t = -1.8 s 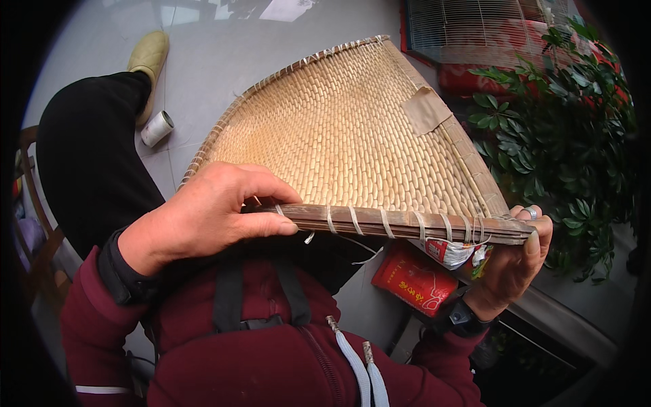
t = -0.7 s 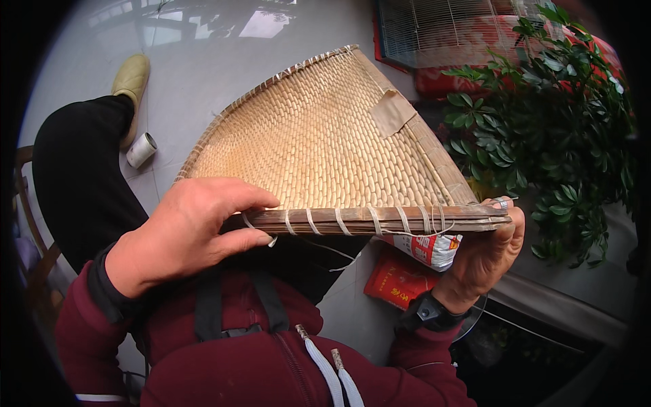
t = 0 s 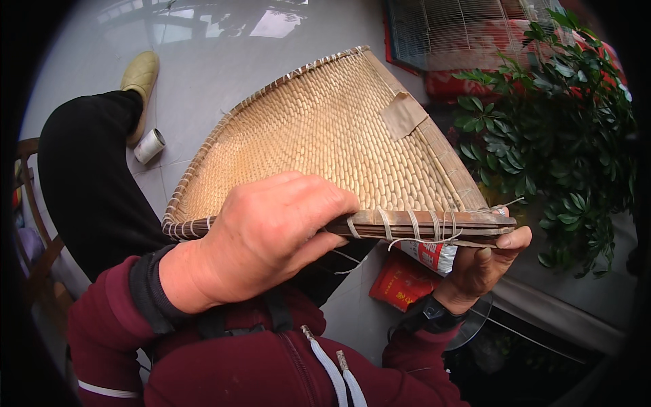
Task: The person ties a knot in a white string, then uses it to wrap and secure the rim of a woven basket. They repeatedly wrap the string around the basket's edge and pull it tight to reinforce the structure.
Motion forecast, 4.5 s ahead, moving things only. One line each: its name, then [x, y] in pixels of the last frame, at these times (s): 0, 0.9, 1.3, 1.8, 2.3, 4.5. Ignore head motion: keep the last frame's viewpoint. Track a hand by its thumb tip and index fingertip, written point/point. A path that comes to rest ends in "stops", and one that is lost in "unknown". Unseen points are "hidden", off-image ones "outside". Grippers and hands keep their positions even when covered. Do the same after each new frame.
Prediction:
woven wicker basket: [328, 153] [325, 151] [363, 149] [362, 152] [367, 131] [334, 150]
left hand: [329, 239]/[349, 209] [329, 245]/[335, 237] [320, 237]/[331, 227] [320, 242]/[331, 230] [417, 233]/[426, 205] [332, 243]/[342, 230]
right hand: [482, 260]/[502, 244] [486, 224]/[488, 237] [478, 251]/[497, 226] [497, 233]/[494, 217] [493, 236]/[496, 224] [507, 252]/[506, 249]

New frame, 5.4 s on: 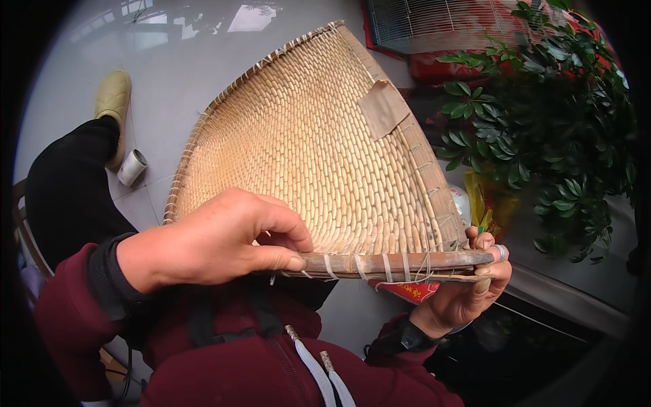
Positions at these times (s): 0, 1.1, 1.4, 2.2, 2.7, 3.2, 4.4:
woven wicker basket: [315, 168] [225, 97] [225, 112] [322, 92] [394, 71] [405, 67] [441, 95]
left hand: [301, 270]/[310, 250] [173, 147]/[186, 108] [190, 215]/[190, 184] [131, 140]/[136, 60] [443, 151]/[483, 99] [437, 163]/[478, 108] [426, 153]/[468, 126]
right hand: [480, 281]/[479, 271] [526, 185]/[521, 168] [522, 184]/[516, 163] [511, 167]/[507, 157] [510, 151]/[503, 151] [517, 162]/[511, 153] [509, 187]/[494, 145]

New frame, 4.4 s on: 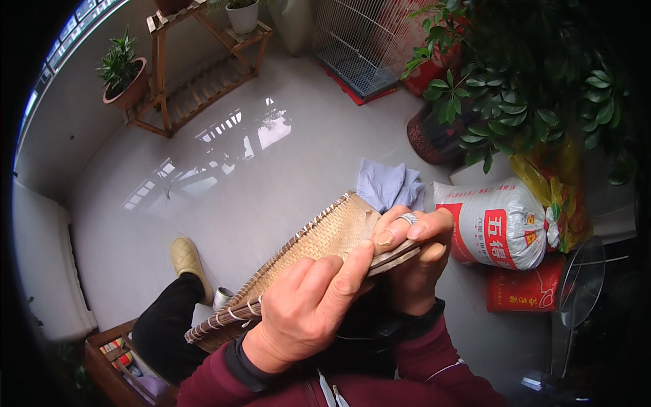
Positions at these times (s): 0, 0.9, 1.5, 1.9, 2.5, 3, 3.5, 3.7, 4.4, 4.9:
woven wicker basket: [310, 256] [368, 321] [349, 300] [343, 299] [337, 306] [331, 289] [335, 294] [340, 294] [325, 269] [311, 260]
left hand: [356, 275]/[364, 243] [323, 304]/[321, 269] [310, 277]/[301, 234] [309, 269]/[291, 228] [324, 262]/[300, 226] [338, 257]/[313, 245] [333, 253]/[318, 240] [337, 252]/[317, 243] [282, 231]/[269, 220] [259, 216]/[236, 190]
right hand: [440, 269]/[412, 229] [354, 301]/[380, 262] [339, 266]/[344, 216] [320, 257]/[319, 209] [320, 209]/[321, 204] [324, 205]/[328, 201] [339, 201]/[340, 200] [332, 203]/[335, 203] [499, 263]/[495, 249] [417, 336]/[417, 331]

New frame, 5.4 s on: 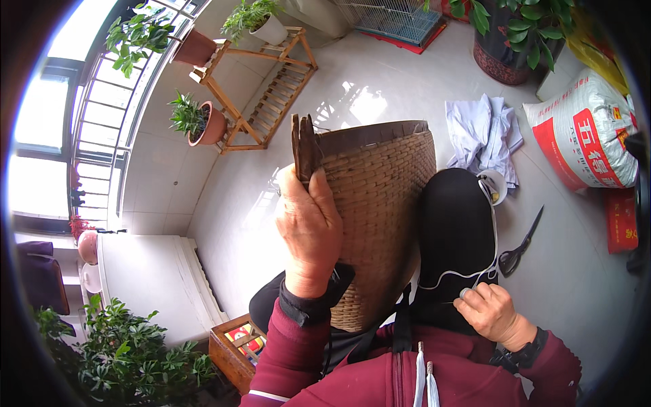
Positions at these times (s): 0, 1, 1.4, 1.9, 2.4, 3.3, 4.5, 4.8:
woven wicker basket: [368, 209] [360, 195] [356, 186] [352, 195] [359, 204] [361, 210] [356, 224] [342, 224]
white string threaded on a needle: [486, 267] [478, 164] [468, 147] [465, 145] [465, 157] [463, 167] [413, 278] [399, 195]
left hand: [312, 173]/[307, 170] [309, 183]/[301, 172] [311, 184]/[302, 174] [316, 183]/[306, 172] [322, 182]/[309, 167] [335, 176]/[316, 148] [356, 171]/[333, 138] [365, 162]/[323, 129]
right hand: [466, 306]/[464, 303] [366, 181]/[367, 169] [365, 180]/[352, 157] [363, 185]/[350, 156] [339, 169]/[344, 156] [340, 159]/[342, 155] [360, 143]/[342, 134] [338, 99]/[335, 123]

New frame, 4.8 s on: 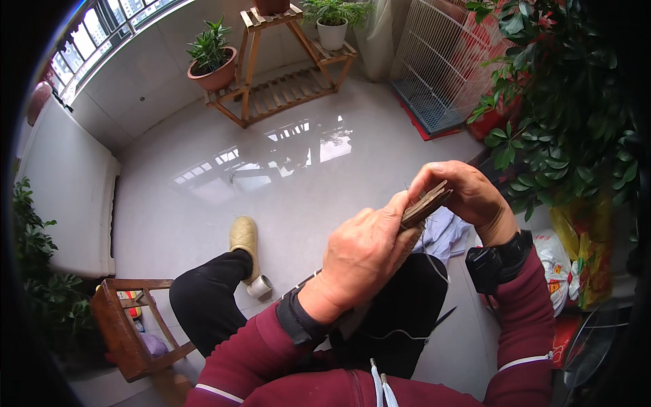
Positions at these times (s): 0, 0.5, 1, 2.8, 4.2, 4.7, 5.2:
woven wicker basket: [371, 270] [354, 269] [345, 270] [374, 264] [392, 274] [391, 268] [377, 270]
white string threaded on a needle: [437, 270] [429, 268] [432, 275] [451, 299] [454, 157] hidden hidden
left hand: [413, 231]/[408, 190] [410, 227]/[398, 210] [418, 233]/[408, 216] [396, 203]/[380, 196] [407, 218]/[398, 206] [404, 208]/[391, 201] [395, 200]/[382, 191]
right hand: [431, 177]/[409, 188] [407, 193]/[406, 189] [414, 206]/[410, 196] [558, 344]/[562, 334] [453, 48]/[436, 47] unknown

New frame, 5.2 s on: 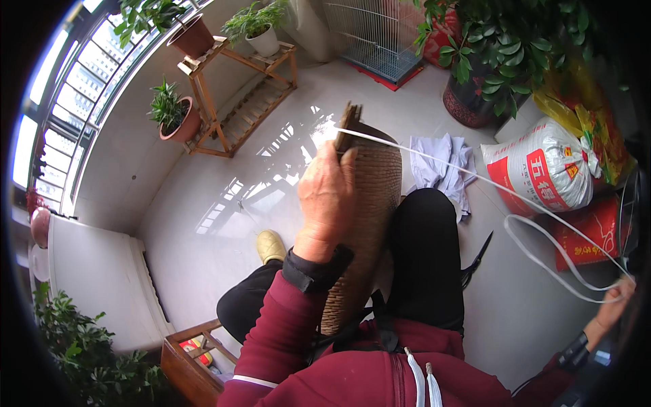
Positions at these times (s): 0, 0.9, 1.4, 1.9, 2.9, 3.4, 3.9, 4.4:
woven wicker basket: [364, 219] [361, 189] [355, 189] [351, 189] [354, 181] stops
white string threaded on a needle: hidden [360, 159] [335, 161] [337, 162] [352, 166] [347, 176] stops
left hand: [349, 152]/[336, 149] [319, 168]/[312, 158] [323, 169]/[315, 158] [316, 169]/[309, 160] stops

